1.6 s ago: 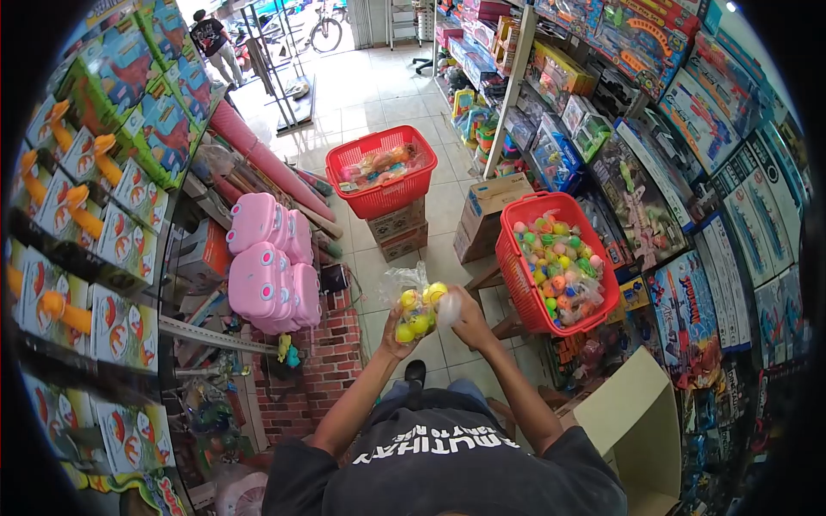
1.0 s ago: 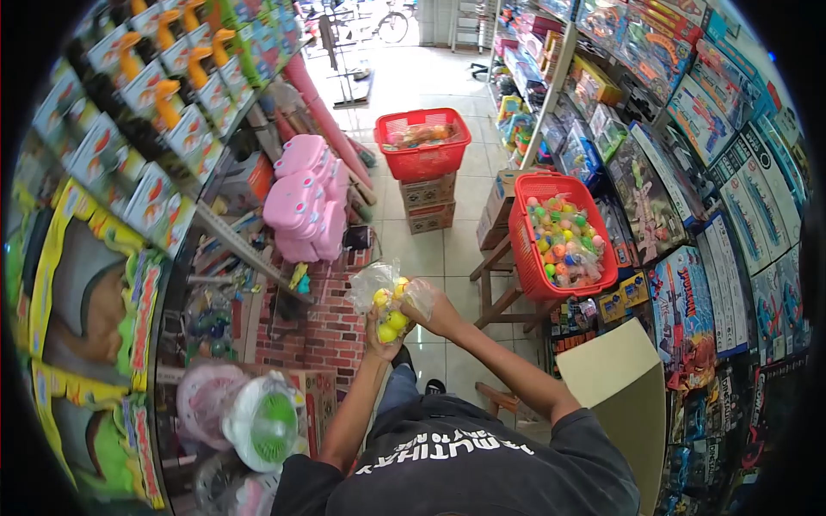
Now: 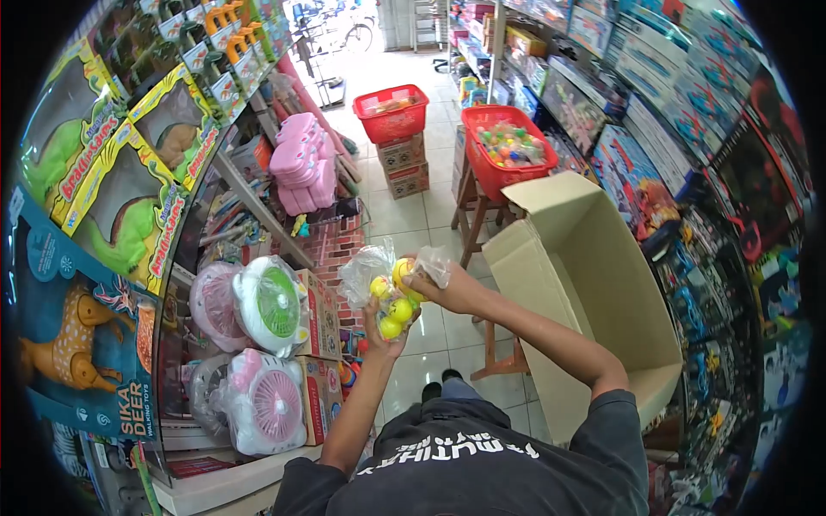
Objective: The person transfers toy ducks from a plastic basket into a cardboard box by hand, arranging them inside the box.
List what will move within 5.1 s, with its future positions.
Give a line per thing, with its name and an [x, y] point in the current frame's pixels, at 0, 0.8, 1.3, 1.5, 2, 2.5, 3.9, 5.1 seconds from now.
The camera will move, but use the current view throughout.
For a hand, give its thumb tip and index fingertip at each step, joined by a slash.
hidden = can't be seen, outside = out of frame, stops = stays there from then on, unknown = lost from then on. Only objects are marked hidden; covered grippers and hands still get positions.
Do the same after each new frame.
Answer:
bagged yellow toy duck: [407, 275] [618, 395] [645, 377] [634, 366] [625, 365] [598, 336] [521, 297] hidden
bagged yellow toy duck: [401, 310] [566, 445] [602, 431] [604, 413] [610, 386] [594, 380] [558, 321] [547, 288]
bagged yellow duck with green trim: hidden [563, 407] [595, 393] [597, 374] [599, 354] [578, 352] [546, 302] hidden
bagged yellow duck with blue trim: [386, 310] [542, 436] [575, 422] [577, 403] [583, 382] [575, 384] [542, 325] [514, 297]
left hand: [367, 299]/[391, 280] [532, 431]/[550, 407] [572, 415]/[584, 392] [574, 392]/[586, 371] [582, 370]/[590, 349] [566, 379]/[566, 357] [528, 315]/[537, 298] [506, 280]/[516, 269]
right hand: [409, 281]/[407, 263] [627, 394]/[624, 377] [651, 377]/[653, 374] [638, 366]/[643, 363] [630, 365]/[632, 364] [607, 338]/[603, 330] [522, 297]/[523, 283] [541, 278]/[536, 271]

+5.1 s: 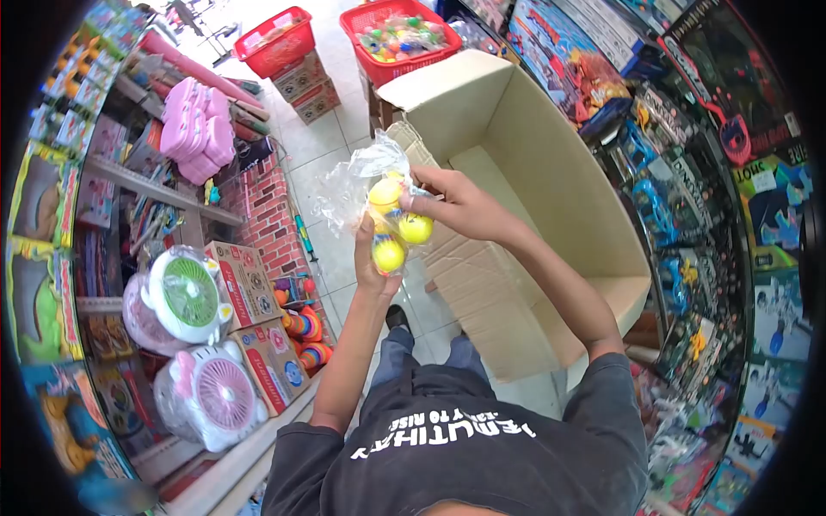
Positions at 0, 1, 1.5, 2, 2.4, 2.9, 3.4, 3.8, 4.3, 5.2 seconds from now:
bagged yellow toy duck: [410, 222] [429, 189] [443, 138] hidden hidden hidden hidden hidden hidden hidden
bagged yellow duck with green trim: hidden [398, 101] [428, 88] [480, 86] [434, 182] [438, 164] [444, 139] [450, 110] [450, 110] hidden
bagged yellow duck with blue trim: [386, 232] [380, 90] [407, 64] [423, 67] [405, 63] [415, 61] [459, 56] [486, 106] [456, 153] hidden
bagged yellow duck with blue trim: hidden hidden hidden [432, 91] [416, 82] [424, 81] [425, 77] [426, 74] [425, 77] [455, 93]
left hand: [363, 216]/[387, 193] [352, 90]/[384, 83] [389, 66]/[417, 72] [406, 71]/[429, 79] [385, 66]/[409, 72] [395, 65]/[417, 71] [427, 66]/[442, 74] [406, 56]/[425, 61] [411, 64]/[426, 67] [456, 88]/[458, 72]
right hand: [403, 208]/[403, 196] [435, 194]/[431, 188] [460, 99]/[452, 99] [484, 80]/[485, 64] [445, 178]/[437, 162] [429, 185]/[419, 176] [453, 81]/[457, 69] [494, 129]/[489, 118] [451, 169]/[455, 155] [472, 148]/[473, 138]

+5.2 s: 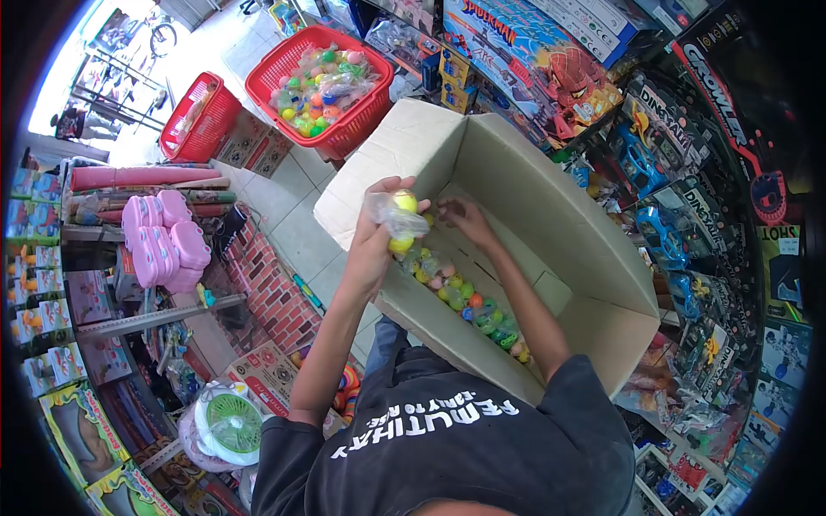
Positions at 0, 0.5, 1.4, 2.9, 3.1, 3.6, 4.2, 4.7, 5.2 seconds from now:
bagged yellow duck with blue trim: [403, 221] [472, 233] [439, 232] hidden hidden hidden hidden hidden hidden
bagged blue toy duck: hidden hidden hidden hidden hidden hidden hidden [328, 88] [306, 64]
left hand: [402, 218]/[397, 178] [460, 239]/[468, 189] [395, 208]/[404, 192] [274, 258]/[278, 256] [255, 197]/[259, 194] [275, 79]/[283, 73] [287, 67]/[300, 64] [299, 60]/[308, 65] [290, 93]/[305, 84]
right hand: [444, 215]/[442, 198] [457, 213]/[453, 193] [437, 237]/[449, 228] [332, 244]/[335, 247] [290, 197]/[293, 202] [314, 78]/[323, 64] [307, 60]/[310, 57] [324, 95]/[336, 83] [300, 74]/[312, 62]

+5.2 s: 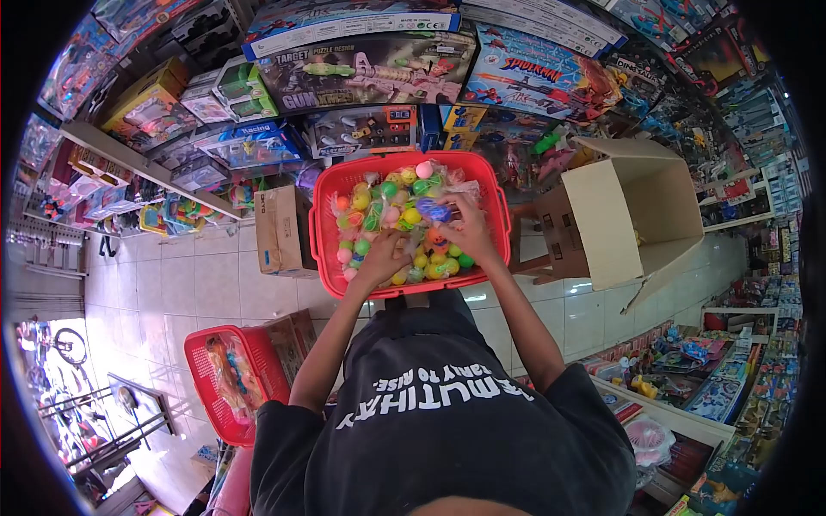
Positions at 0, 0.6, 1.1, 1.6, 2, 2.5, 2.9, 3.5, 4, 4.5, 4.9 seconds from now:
bagged blue toy duck: [435, 210] [361, 241] [371, 226] [376, 235] [380, 242] [389, 238] [397, 235] [408, 230] [411, 233] [424, 228] [408, 228]
bagged orange toy duck: [436, 239] [436, 236] [444, 215] [376, 240] [362, 240] [377, 224] [385, 231] [396, 241] [400, 244] [403, 245] [388, 248]
bagged pink toy duck: hidden hidden hidden hidden [429, 224] [404, 226] [400, 226] [381, 247] [382, 250] [386, 253] [370, 255]
bagged orange toy duck: hidden hidden hidden hidden hidden [456, 226] [456, 226] [455, 229] [447, 221] [410, 218] [392, 219]
left hand: [411, 255]/[408, 235] [351, 220]/[359, 217] [367, 215]/[364, 201] [379, 225]/[375, 214] [351, 222]/[366, 207] [385, 215]/[387, 209] [375, 212]/[389, 206] [364, 220]/[389, 207] [367, 220]/[394, 206] [375, 221]/[400, 205] [353, 224]/[384, 211]
right hand: [440, 225]/[444, 203] [441, 239]/[446, 220] [447, 215]/[447, 205] [407, 231]/[404, 223] [433, 239]/[438, 212] [408, 223]/[415, 215] [399, 235]/[411, 218] [454, 238]/[463, 219] [448, 219]/[452, 210] [415, 232]/[425, 214] [444, 205]/[429, 210]

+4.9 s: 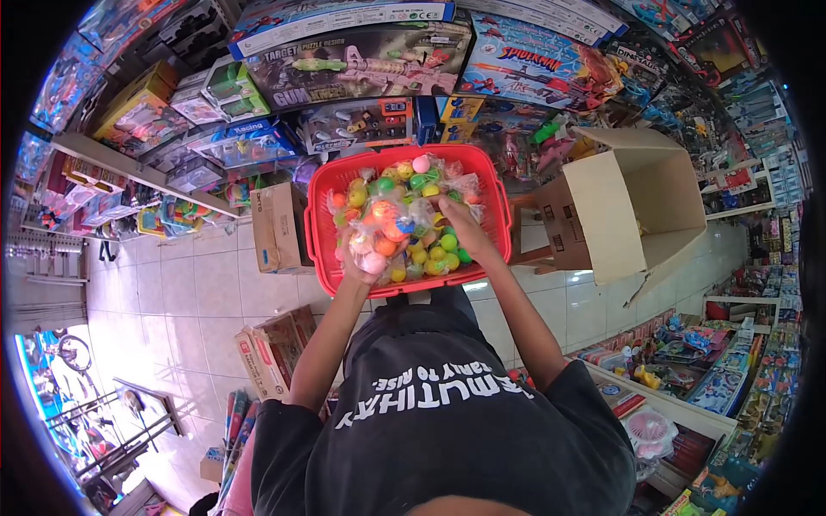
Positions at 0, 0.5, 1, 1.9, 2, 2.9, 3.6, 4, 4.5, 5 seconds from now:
bagged blue toy duck: [405, 226] [409, 226] [429, 233] [473, 248] [497, 244] hidden [661, 178] [660, 173] [647, 169] [663, 177]
bagged orange toy duck: [386, 245] [388, 245] hidden hidden hidden hidden [649, 178] [649, 169] [639, 170] [652, 174]
bagged pink toy duck: [368, 254] [372, 254] [392, 255] [429, 262] [450, 264] [616, 302] [642, 172] [641, 163] [632, 164] [645, 166]
bagged orange toy duck: [388, 218] [390, 219] [408, 212] [460, 221] [484, 222] [646, 268] [666, 166] [660, 159] [647, 158] [662, 167]
bagged yellow duck with green trim: [447, 248] [442, 245] [414, 229] [450, 235] [478, 236] [660, 295] [643, 205] [608, 216] [569, 228] [601, 214]
left hand: [349, 223]/[380, 208] [354, 223]/[381, 206] [380, 221]/[402, 207] [416, 227]/[445, 213] [439, 222]/[467, 210] [622, 264]/[634, 264] [646, 145]/[655, 157] [648, 140]/[651, 152] [629, 137]/[642, 149] [650, 149]/[657, 160]
right hand: [442, 201]/[427, 206] [450, 264]/[446, 250] [419, 244]/[431, 233] [461, 256]/[465, 226] [485, 263]/[498, 223] [662, 311]/[672, 301] [634, 199]/[634, 200] [577, 220]/[573, 219] [569, 236]/[566, 230] [643, 190]/[637, 191]

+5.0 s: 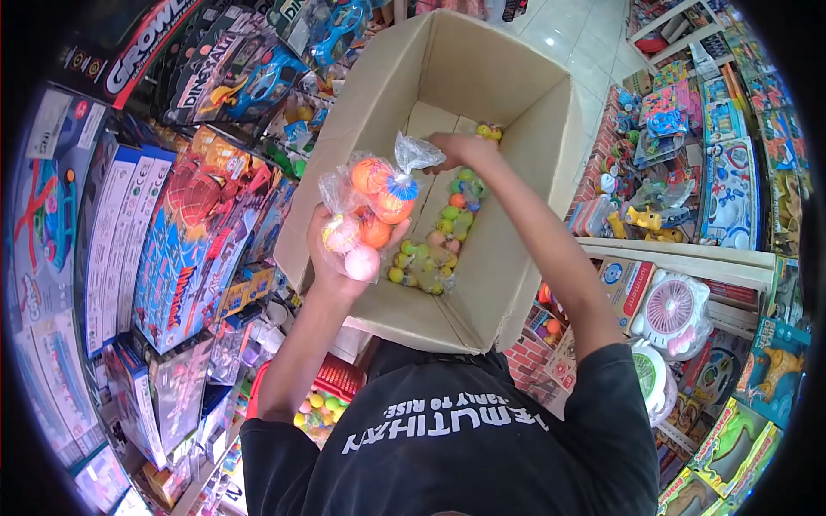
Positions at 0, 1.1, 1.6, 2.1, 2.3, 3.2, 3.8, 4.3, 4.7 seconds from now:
bagged blue toy duck: [403, 187] [392, 182] [393, 182] [402, 193] [408, 172] [410, 220] [410, 220] [410, 220] hidden
bagged orange toy duck: [374, 230] [372, 204] [372, 205] [380, 211] [377, 207] [384, 206] [382, 196] [381, 188] [388, 190]
bagged pink toy duck: [351, 249] [352, 224] [352, 224] [358, 228] [356, 223] [365, 219] [395, 192] [433, 156] [418, 202]
bagged orange toy duck: [381, 188] [433, 207] [414, 233] stops
left hand: [333, 199]/[366, 179] [332, 175]/[355, 151] [332, 177]/[354, 156] [341, 180]/[368, 156] [338, 181]/[362, 158] [346, 177]/[368, 164] [370, 159]/[395, 158] [356, 162]/[379, 161] [370, 166]/[386, 164]
right hand: [417, 181]/[419, 169] [434, 204]/[431, 195] [422, 244]/[418, 232] [395, 185]/[395, 166] [402, 159]/[394, 152] [418, 217]/[424, 212] [393, 205]/[401, 171] [427, 160]/[427, 154] [423, 210]/[419, 199]

